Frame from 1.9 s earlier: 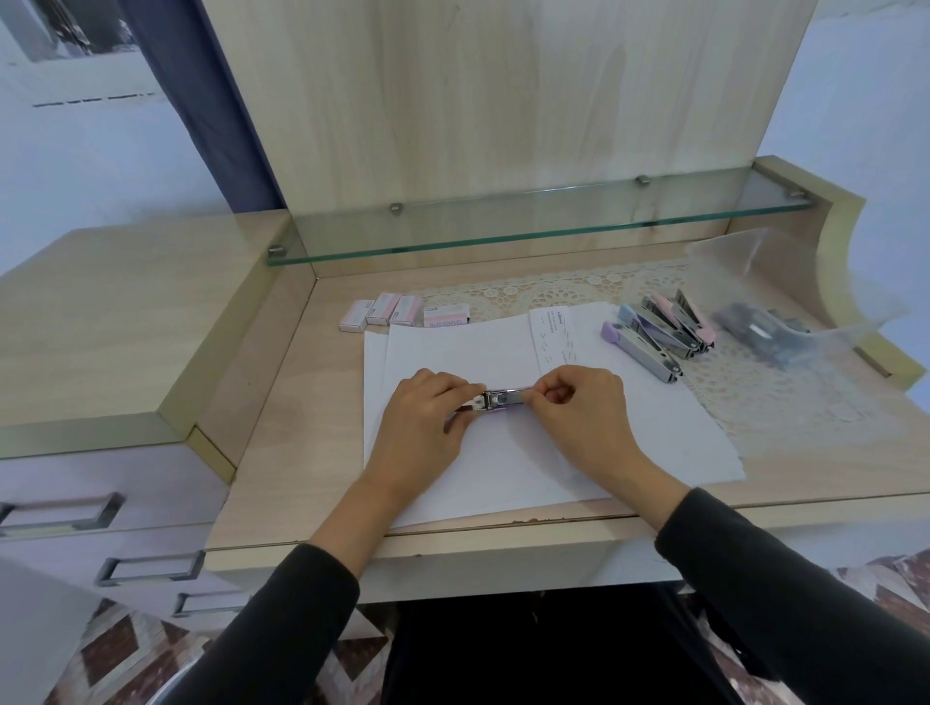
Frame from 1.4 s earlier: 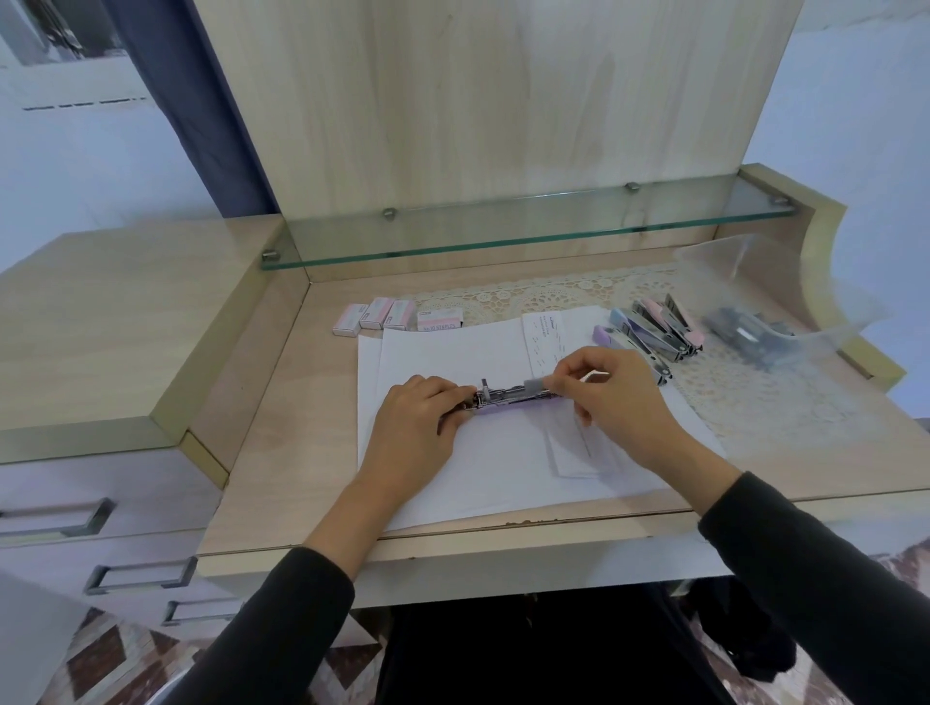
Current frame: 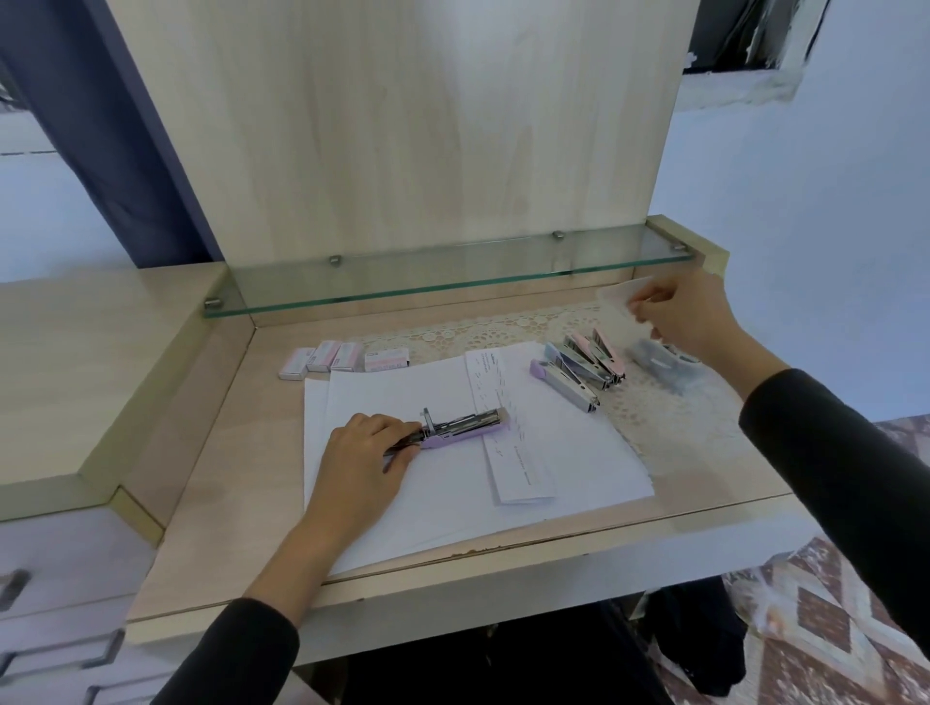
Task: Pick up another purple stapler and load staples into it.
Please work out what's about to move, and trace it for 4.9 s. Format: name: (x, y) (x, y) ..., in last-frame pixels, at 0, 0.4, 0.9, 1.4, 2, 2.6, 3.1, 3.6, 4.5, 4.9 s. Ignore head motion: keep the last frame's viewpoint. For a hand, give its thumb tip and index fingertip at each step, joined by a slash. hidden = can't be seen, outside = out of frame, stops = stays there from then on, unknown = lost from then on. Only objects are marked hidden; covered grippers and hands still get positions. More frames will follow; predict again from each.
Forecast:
pink and white staple box: (387, 358) (387, 358) (387, 358) (412, 349) (412, 354) (424, 371) (424, 382) stops
left hand: (419, 443)/(417, 435) (405, 409)/(413, 412) (387, 357)/(383, 334) (412, 359)/(410, 332) (422, 364)/(416, 337) (396, 379)/(397, 356) (378, 395)/(393, 389) (398, 381)/(386, 390) (388, 387)/(389, 387) (374, 373)/(377, 374)
right hand: (640, 304)/(630, 309) (469, 422)/(459, 398) (444, 393)/(452, 401) (441, 337)/(433, 330) (436, 355)/(421, 340) (435, 386)/(422, 358) (436, 392)/(423, 367) stops

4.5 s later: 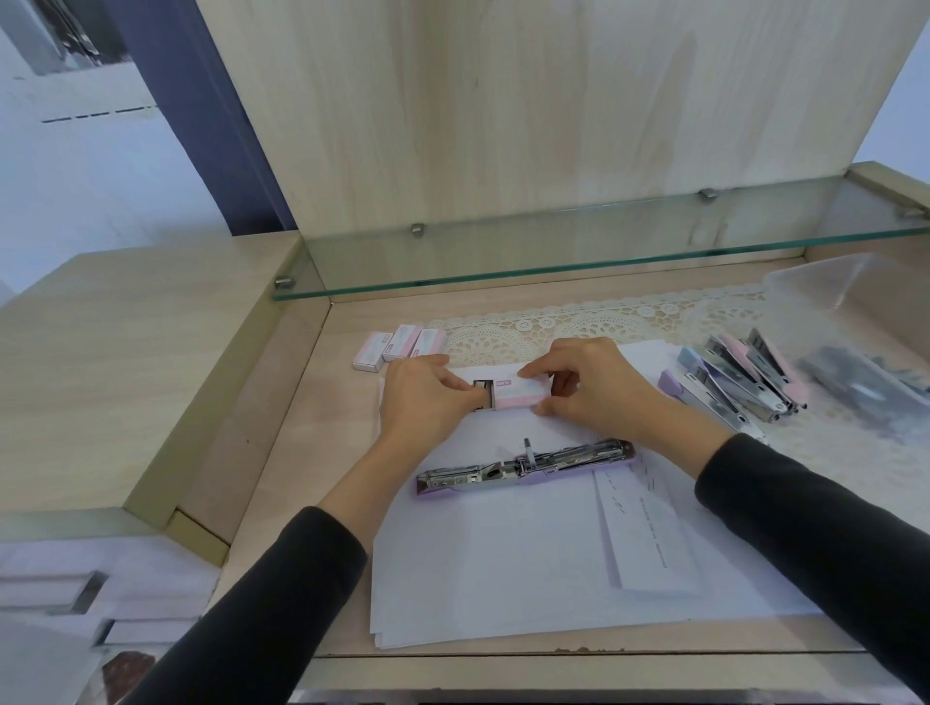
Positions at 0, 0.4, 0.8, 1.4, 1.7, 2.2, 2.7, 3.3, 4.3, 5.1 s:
pink and white staple box: (519, 391) (518, 391) (518, 391) (517, 392) (518, 391) (516, 391) (516, 391) (517, 386) (508, 383) (499, 373)
left hand: (475, 391)/(476, 391) (460, 376)/(464, 378) (480, 385)/(478, 367) (463, 374)/(475, 365) (475, 372)/(479, 373) (480, 370)/(483, 371) (440, 349)/(444, 346) (471, 380)/(474, 372) (473, 394)/(474, 376) (467, 389)/(460, 356)
right hand: (532, 404)/(518, 368) (531, 405)/(517, 369) (531, 404)/(517, 368) (531, 403)/(517, 369) (530, 402)/(516, 367) (530, 402)/(517, 366) (528, 400)/(515, 366) (529, 395)/(520, 362) (524, 391)/(511, 359) (511, 389)/(503, 354)

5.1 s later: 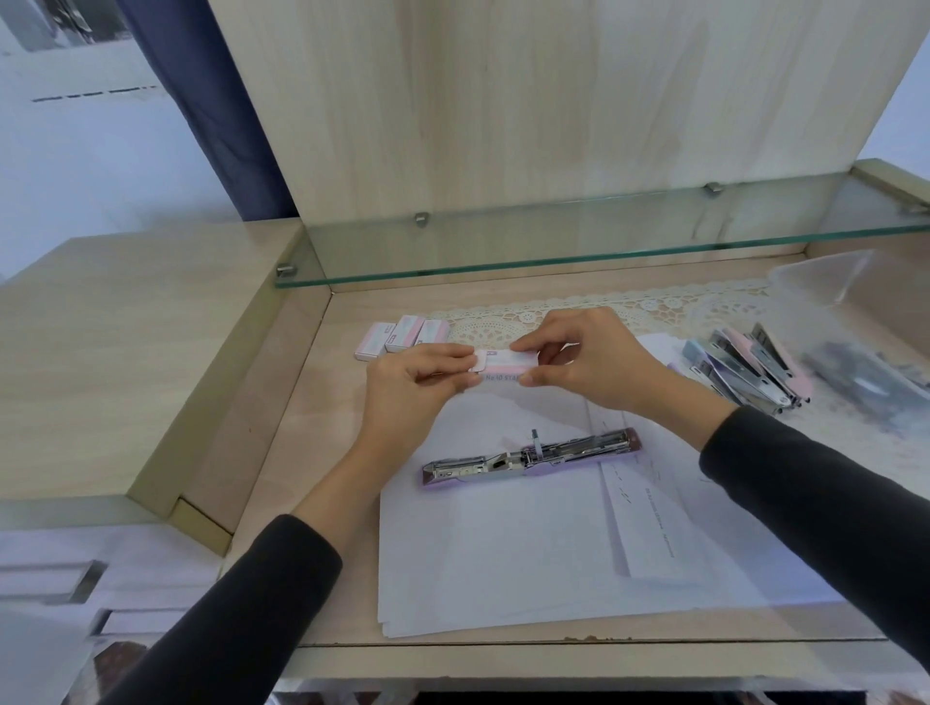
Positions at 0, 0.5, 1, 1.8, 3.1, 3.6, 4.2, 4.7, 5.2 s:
pink and white staple box: (506, 363) (510, 354) (497, 366) (479, 343) stops
strip of metal staples: hidden (452, 384) (449, 385) (445, 386) (499, 391) (536, 402) (574, 438) hidden hidden
left hand: (472, 380)/(465, 346) (447, 362)/(451, 334) (463, 376)/(468, 346) (443, 392)/(450, 371) (494, 399)/(500, 384) (527, 409)/(534, 382) (553, 464)/(532, 446) (546, 460)/(528, 459) (545, 459)/(530, 451)
right hand: (516, 380)/(508, 345) (522, 372)/(514, 338) (512, 381)/(503, 348) (499, 342)/(479, 327) (527, 381)/(522, 377) (546, 402)/(540, 397) (583, 429)/(567, 430) (578, 439)/(564, 433) (586, 459)/(568, 454)

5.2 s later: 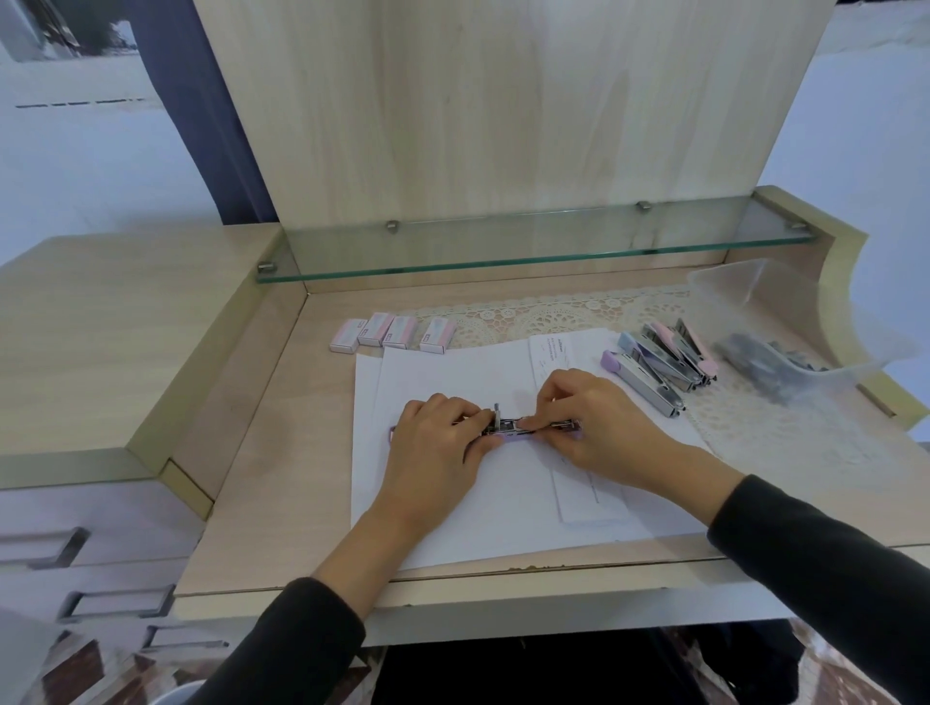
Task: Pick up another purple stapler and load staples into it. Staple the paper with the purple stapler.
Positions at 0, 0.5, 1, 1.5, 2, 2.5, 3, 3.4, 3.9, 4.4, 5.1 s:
purple stapler: (496, 427) (491, 427) (493, 425) (491, 426) (488, 428) (486, 406) (479, 396) (482, 404) (475, 407) (476, 407) (651, 369)
left hand: (497, 428)/(486, 425) (490, 425)/(483, 418) (485, 424)/(491, 399) (467, 436)/(514, 419) (423, 435)/(413, 385) (469, 409)/(456, 369) (497, 410)/(487, 368) (477, 423)/(476, 380) (469, 422)/(475, 381) (479, 420)/(481, 386) (519, 368)/(524, 357)
right hand: (533, 429)/(518, 425) (563, 432)/(548, 427) (549, 438)/(539, 413) (547, 439)/(537, 413) (547, 436)/(534, 412) (522, 406)/(522, 384) (524, 408)/(510, 378) (489, 427)/(477, 388) (482, 430)/(471, 384) (482, 428)/(470, 389) (623, 396)/(645, 358)

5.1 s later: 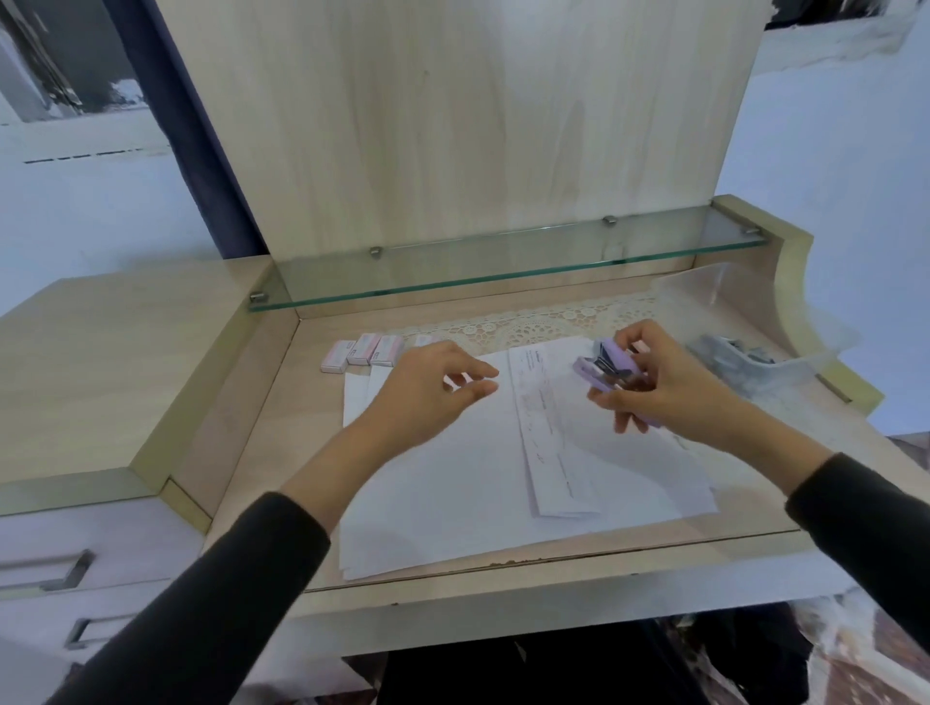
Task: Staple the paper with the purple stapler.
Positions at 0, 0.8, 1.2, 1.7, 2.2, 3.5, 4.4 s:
purple stapler: (613, 369) (626, 388) (610, 404) (591, 430) (588, 428) stops
white paper sheet with folded edge: (462, 451) (466, 454) (468, 422) (464, 409) (461, 411) (456, 413) (451, 409)
left hand: (493, 376)/(499, 366) (535, 368)/(515, 324) (510, 298)/(503, 290) (513, 278)/(518, 268) (516, 277)/(521, 270) (517, 281)/(507, 274) (509, 281)/(503, 274)
right hand: (591, 397)/(609, 360) (601, 381)/(586, 370) (586, 403)/(585, 393) (566, 443)/(588, 425) (560, 436)/(595, 430) (556, 423)/(602, 423) (551, 434)/(591, 427)

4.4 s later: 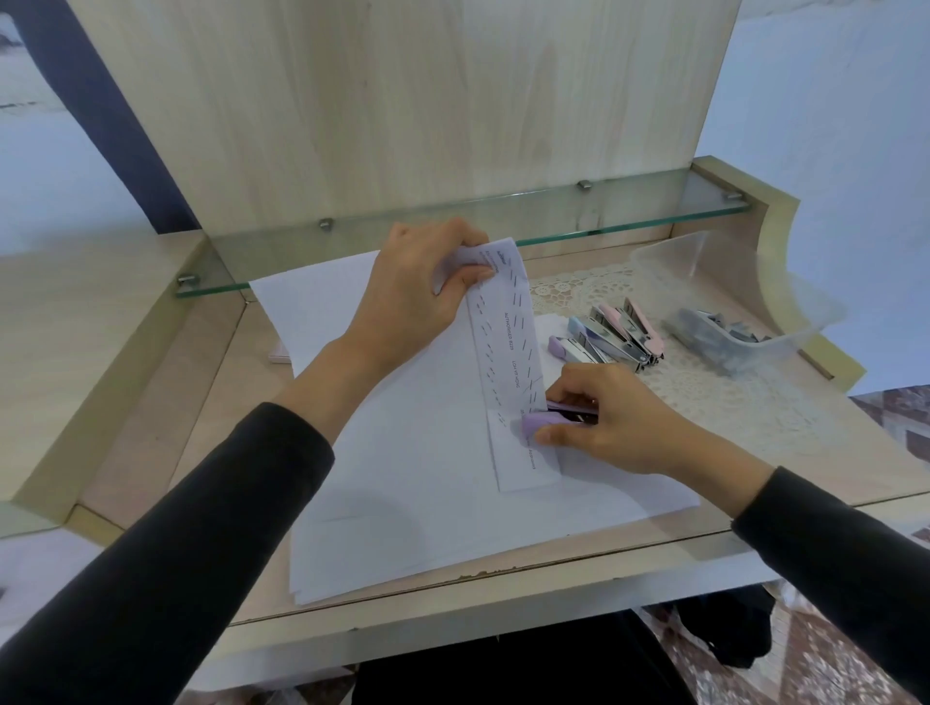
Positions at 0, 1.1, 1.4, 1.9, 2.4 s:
purple stapler: (557, 422) (608, 405) (576, 397) (550, 367) (558, 348)
white paper sheet with folded edge: (410, 407) (424, 426) (434, 443) (442, 447) (442, 448)
left hand: (473, 258)/(465, 249) (466, 366)/(457, 329) (458, 439)/(450, 397) (415, 447)/(375, 388) (431, 449)/(389, 391)
right hand: (523, 428)/(566, 418) (600, 427)/(596, 407) (573, 416)/(605, 417) (533, 352)/(573, 381) (544, 346)/(564, 348)

